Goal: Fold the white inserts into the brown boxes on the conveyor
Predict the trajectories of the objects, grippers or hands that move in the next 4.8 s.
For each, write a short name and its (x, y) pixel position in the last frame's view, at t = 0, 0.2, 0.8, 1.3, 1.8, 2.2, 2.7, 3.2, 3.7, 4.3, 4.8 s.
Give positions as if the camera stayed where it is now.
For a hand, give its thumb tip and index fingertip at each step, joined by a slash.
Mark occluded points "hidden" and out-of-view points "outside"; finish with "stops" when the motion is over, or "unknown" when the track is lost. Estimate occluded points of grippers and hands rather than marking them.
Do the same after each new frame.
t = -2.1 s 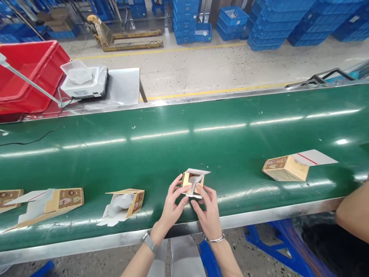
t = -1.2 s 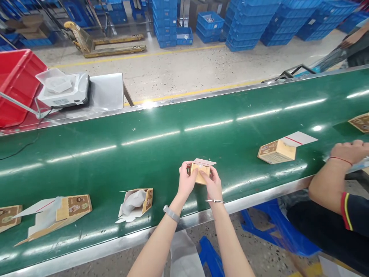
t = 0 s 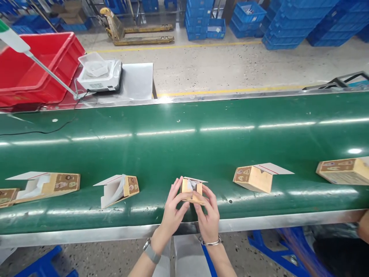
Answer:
brown box with white insert: (192, 191) (195, 190) (213, 186) (229, 184) (231, 178) (265, 183) stops
brown box with white insert: (120, 189) (120, 189) (120, 189) (120, 189) (120, 189) (120, 189) (173, 187) (189, 182) (204, 180) (207, 187) (207, 187)
brown box with white insert: (52, 185) (52, 185) (52, 185) (52, 185) (52, 185) (52, 185) (52, 185) (52, 185) (52, 185) (52, 185) (145, 181)
left hand: (189, 201)/(193, 196) (191, 192)/(191, 187) (204, 184)/(203, 176) (221, 196)/(219, 172) (229, 189)/(233, 180) (165, 218)/(162, 207) (184, 198)/(187, 192) (193, 182)/(188, 169) (199, 178)/(199, 170) (149, 203)/(140, 193) (166, 186)/(168, 181)
right hand: (196, 201)/(194, 194) (200, 191)/(205, 186) (210, 184)/(213, 179) (222, 191)/(233, 174) (227, 190)/(227, 175) (208, 199)/(205, 184) (190, 195)/(187, 186) (198, 181)/(206, 170) (205, 176)/(208, 171) (171, 201)/(175, 181) (174, 185)/(173, 184)

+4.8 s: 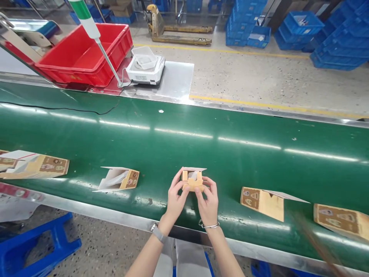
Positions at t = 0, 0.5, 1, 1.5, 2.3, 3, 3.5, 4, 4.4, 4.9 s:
brown box with white insert: (193, 179) (195, 182) (192, 187) stops
brown box with white insert: (120, 179) (120, 179) (120, 179) (129, 182) (144, 185) (160, 187) (171, 195) (134, 213) stops
brown box with white insert: (43, 165) (43, 165) (43, 165) (43, 165) (43, 165) (43, 165) (43, 165) (43, 165) (49, 201) (51, 206)
left hand: (188, 186)/(189, 182) (194, 178)/(192, 170) (171, 208)/(164, 198) (150, 199)/(152, 188) (169, 183)/(168, 176) (183, 203)/(182, 186) (185, 211)/(184, 191) (109, 207)/(105, 195) (129, 202)/(130, 193) (138, 204)/(141, 191)
right hand: (197, 187)/(194, 186) (201, 179)/(204, 174) (208, 199)/(214, 190) (154, 200)/(159, 184) (175, 179)/(179, 176) (185, 202)/(194, 179) (202, 202)/(197, 193) (170, 215)/(178, 193) (130, 200)/(133, 182) (141, 205)/(145, 186)

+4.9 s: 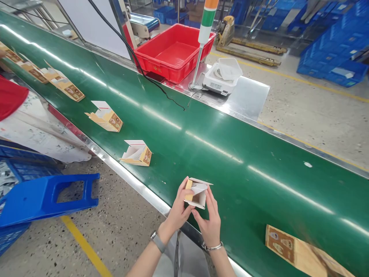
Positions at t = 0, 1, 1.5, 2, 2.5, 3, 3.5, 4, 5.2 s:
brown box with white insert: (196, 193) (233, 207) (252, 220) (272, 234) (305, 254) (337, 273) outside outside outside
left hand: (194, 205)/(195, 193) (215, 202)/(212, 192) (225, 207)/(226, 197) (239, 216)/(238, 203) (253, 225)/(248, 215) (271, 236)/(262, 224) (286, 244)/(275, 231) (296, 251)/(289, 234) (287, 264)/(307, 255)
right hand: (194, 207)/(207, 191) (222, 202)/(223, 197) (232, 212)/(233, 204) (250, 217)/(243, 213) (265, 228)/(260, 224) (277, 234)/(273, 235) (304, 251)/(285, 238) (303, 261)/(295, 242) (296, 274)/(311, 258)

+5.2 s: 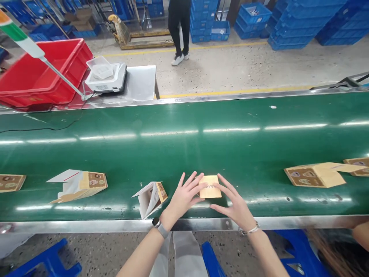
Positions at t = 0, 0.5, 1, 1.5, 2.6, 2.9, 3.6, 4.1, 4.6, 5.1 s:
brown box with white insert: (210, 186) (191, 184) (273, 182) stops
brown box with white insert: (152, 199) (152, 199) (157, 199) (167, 190) (203, 183) (211, 183) (221, 179) (258, 184) stops
brown box with white insert: (84, 185) (84, 185) (84, 185) (84, 185) (84, 185) (84, 185) (84, 185) (84, 185) (161, 182) (179, 180)
left hand: (206, 199)/(210, 183) (163, 239)/(153, 226) (176, 207)/(170, 183) (179, 204)/(181, 191) (204, 179)/(200, 173) (209, 180)/(208, 171) (225, 192)/(222, 179) (174, 216)/(166, 200) (180, 190)/(182, 186) (191, 178)/(188, 173)
right hand: (211, 201)/(213, 183) (197, 203)/(194, 189) (201, 216)/(202, 201) (181, 200)/(187, 183) (207, 179)/(211, 174) (213, 177)/(217, 172) (225, 192)/(223, 177) (186, 198)/(191, 176) (186, 188)/(184, 183) (195, 178)/(197, 170)

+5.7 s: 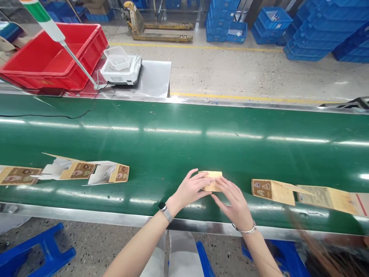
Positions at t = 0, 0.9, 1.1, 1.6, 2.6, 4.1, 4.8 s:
brown box with white insert: (212, 181) (195, 192) stops
brown box with white insert: (110, 173) (100, 183) (107, 183) (119, 183) (151, 180) (216, 181) (216, 181)
brown box with white insert: (72, 170) (72, 170) (72, 170) (72, 170) (72, 170) (149, 176) (165, 176)
left hand: (211, 193)/(215, 184) (135, 193)/(133, 182) (143, 192)/(143, 182) (146, 181)/(142, 170) (169, 176)/(168, 171) (160, 188)/(163, 177) (173, 176)/(171, 171)
right hand: (214, 195)/(215, 182) (136, 192)/(140, 173) (144, 190)/(142, 179) (152, 183)/(160, 173) (172, 179)/(177, 169) (162, 189)/(164, 176) (177, 178)/(183, 170)

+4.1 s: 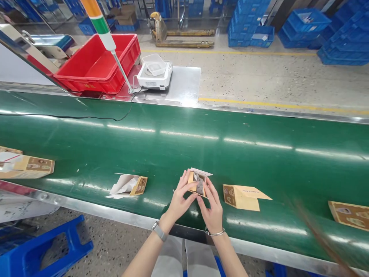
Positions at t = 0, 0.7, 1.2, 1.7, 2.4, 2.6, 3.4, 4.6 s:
brown box with white insert: (198, 182) (213, 184) (226, 187) (242, 190) (254, 194) stops
brown box with white insert: (129, 185) (129, 185) (129, 185) (129, 185) (129, 185) (189, 197) (208, 201) (239, 203)
left hand: (196, 194)/(199, 183) (211, 183)/(207, 178) (224, 179)/(221, 177) (232, 203)/(232, 182) (168, 222)/(164, 209) (180, 214)/(182, 201) (207, 197)/(202, 189) (242, 222)/(243, 210)
right hand: (197, 196)/(202, 182) (214, 186)/(218, 177) (224, 184)/(225, 180) (237, 195)/(239, 181) (204, 218)/(210, 200) (188, 211)/(196, 193) (213, 195)/(213, 188) (246, 221)/(243, 211)

